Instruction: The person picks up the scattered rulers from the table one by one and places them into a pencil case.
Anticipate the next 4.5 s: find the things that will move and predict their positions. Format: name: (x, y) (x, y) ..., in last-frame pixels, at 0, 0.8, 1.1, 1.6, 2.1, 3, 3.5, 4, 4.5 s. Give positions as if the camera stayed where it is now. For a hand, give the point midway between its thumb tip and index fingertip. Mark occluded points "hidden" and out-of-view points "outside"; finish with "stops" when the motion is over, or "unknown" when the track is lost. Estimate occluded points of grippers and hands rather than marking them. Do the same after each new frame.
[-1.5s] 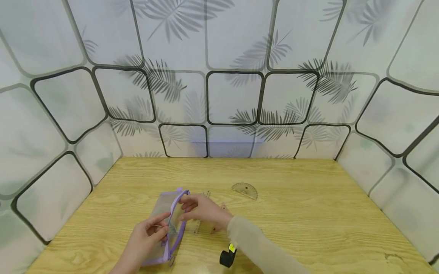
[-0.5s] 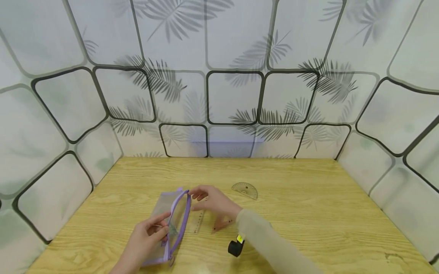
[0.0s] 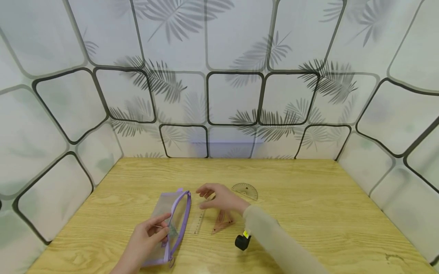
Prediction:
right hand: (198, 199) (210, 194) (214, 193) (222, 190) (230, 188) (238, 186) stops

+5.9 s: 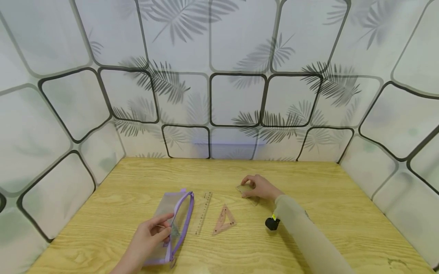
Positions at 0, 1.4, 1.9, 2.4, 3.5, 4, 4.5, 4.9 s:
clear semicircular protractor: (246, 192) (246, 196) (245, 197) (242, 198) (233, 198) (228, 200) (223, 203) (219, 205)
right hand: (241, 190) (244, 188) (244, 187) (242, 188) (234, 188) (230, 190) (225, 192) (221, 193)

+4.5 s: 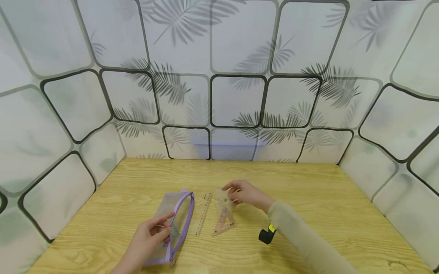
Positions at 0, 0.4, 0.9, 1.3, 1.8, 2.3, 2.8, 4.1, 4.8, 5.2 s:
clear semicircular protractor: (224, 203) (220, 205) (213, 209) (209, 211) (201, 214) (195, 217) (185, 218) (177, 224) stops
right hand: (225, 193) (221, 194) (215, 198) (211, 198) (203, 200) (196, 202) (189, 205) (180, 211) (182, 211) (184, 210)

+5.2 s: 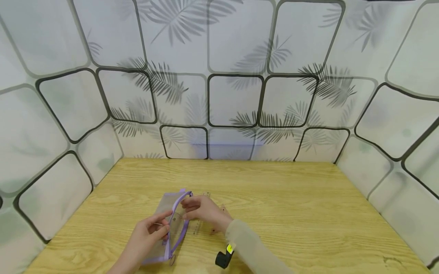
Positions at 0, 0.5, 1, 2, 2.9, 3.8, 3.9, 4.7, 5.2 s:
right hand: (182, 209) (183, 208) (189, 205) (198, 203) (208, 204) (216, 207) (217, 207) (219, 211) (219, 214)

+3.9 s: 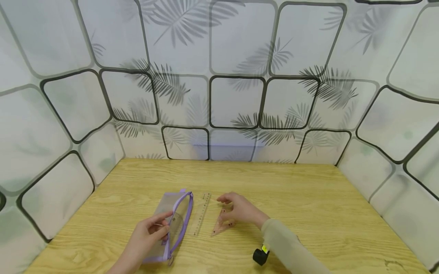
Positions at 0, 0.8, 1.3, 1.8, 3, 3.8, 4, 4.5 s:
right hand: (217, 208) (220, 212) (220, 215) (219, 216) (221, 219) stops

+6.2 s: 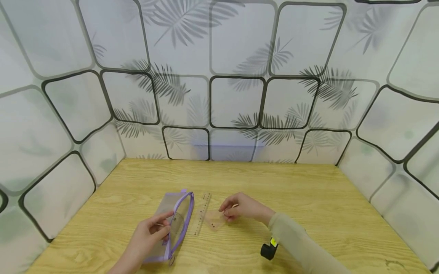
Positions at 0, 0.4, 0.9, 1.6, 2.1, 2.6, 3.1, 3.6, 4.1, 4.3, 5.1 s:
pink triangle ruler: (215, 219) (211, 218) (205, 213) (197, 212) (191, 213) (184, 217) (179, 219) (174, 221) (171, 224) stops
right hand: (222, 212) (222, 212) (217, 209) (208, 208) (202, 209) (195, 211) (188, 213) (183, 216) (178, 219) stops

